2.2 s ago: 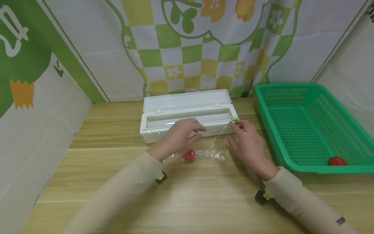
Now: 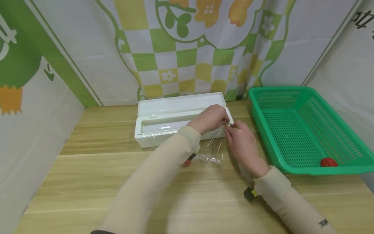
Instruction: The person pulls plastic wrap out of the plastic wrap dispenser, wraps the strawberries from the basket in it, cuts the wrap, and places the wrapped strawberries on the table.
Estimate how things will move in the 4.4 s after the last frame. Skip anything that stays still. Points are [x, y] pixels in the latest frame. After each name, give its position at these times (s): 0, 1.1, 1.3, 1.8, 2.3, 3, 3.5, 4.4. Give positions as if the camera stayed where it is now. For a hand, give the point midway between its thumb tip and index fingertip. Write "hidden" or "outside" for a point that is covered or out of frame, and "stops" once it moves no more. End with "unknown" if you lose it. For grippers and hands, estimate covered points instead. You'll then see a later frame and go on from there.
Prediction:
red strawberry: [186, 162] [186, 162] [186, 162] [186, 162] [186, 162] [186, 162] [183, 155] [191, 164]
clear plastic wrap sheet: [206, 153] [206, 153] [206, 153] [206, 153] [206, 153] [206, 153] [193, 154] [195, 160]
green slide cutter: [228, 124] hidden hidden hidden [140, 130] stops
left hand: [218, 124] [176, 127] [163, 127] [151, 129] [134, 130] [158, 141] [181, 157] [188, 165]
right hand: [219, 129] [218, 129] [218, 129] [220, 133] [219, 132] [219, 129] [220, 128] [198, 159]

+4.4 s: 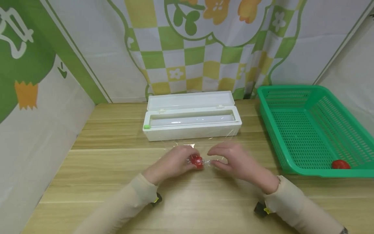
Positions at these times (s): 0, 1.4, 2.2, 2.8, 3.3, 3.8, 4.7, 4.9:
red strawberry: [197, 162] [202, 168] [203, 160] [203, 157] [202, 152] [204, 152] [200, 147] [200, 147]
clear plastic wrap sheet: [202, 157] [203, 160] [204, 158] [207, 155] [208, 152] [207, 151] [209, 150] [209, 148]
left hand: [195, 163] [197, 167] [198, 160] [198, 158] [197, 152] [200, 152] [201, 148] [202, 148]
right hand: [204, 157] [199, 166] [200, 159] [201, 155] [201, 154] [202, 151] stops

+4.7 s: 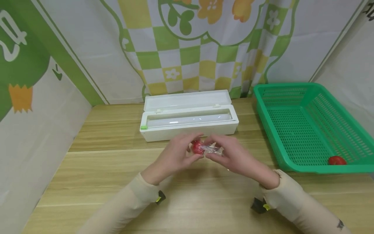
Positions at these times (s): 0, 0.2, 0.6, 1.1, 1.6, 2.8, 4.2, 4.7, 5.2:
red strawberry: [198, 147] [197, 147] [195, 143] [198, 138] [198, 139] [202, 145] [202, 147] [199, 145] [200, 145]
clear plastic wrap sheet: [206, 149] [205, 148] [201, 144] [202, 146] [205, 147] [210, 152] [210, 159] stops
left hand: [199, 148] [200, 147] [197, 143] [198, 137] [196, 139] [198, 143] stops
right hand: [199, 150] [199, 148] [203, 145] [202, 144] [202, 147] [205, 144] [205, 147] stops

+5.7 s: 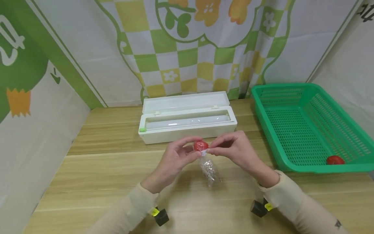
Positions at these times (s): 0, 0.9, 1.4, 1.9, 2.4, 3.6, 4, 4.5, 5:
clear plastic wrap sheet: [205, 161] [203, 163] [202, 163] [200, 163] [199, 165] [198, 167] [198, 168] [196, 167] [195, 165]
right hand: [203, 149] [203, 149] [203, 147] [206, 147] [204, 150] [203, 153] [204, 152] [209, 152] [194, 182]

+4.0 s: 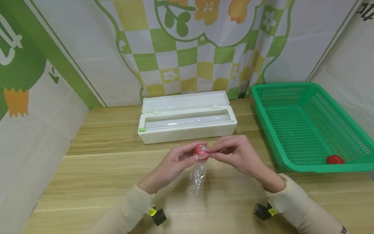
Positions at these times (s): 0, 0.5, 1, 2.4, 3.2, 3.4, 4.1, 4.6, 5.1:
red strawberry: [202, 152] [199, 149] [197, 146] [195, 148] [200, 152] stops
clear plastic wrap sheet: [198, 168] [196, 167] [194, 165] [199, 153] [205, 155] [205, 156] [202, 154] stops
left hand: [198, 149] [195, 147] [193, 144] [194, 147] [197, 150] stops
right hand: [204, 152] [209, 152] [194, 182] [196, 153] [201, 151] stops

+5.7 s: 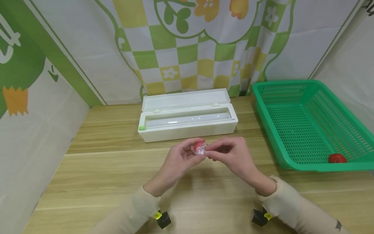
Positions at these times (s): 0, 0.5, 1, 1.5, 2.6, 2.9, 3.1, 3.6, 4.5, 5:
left hand: [200, 147] [199, 145] [198, 142] [200, 143] [199, 139] [199, 139] [199, 139] [200, 140] [199, 144] [196, 142]

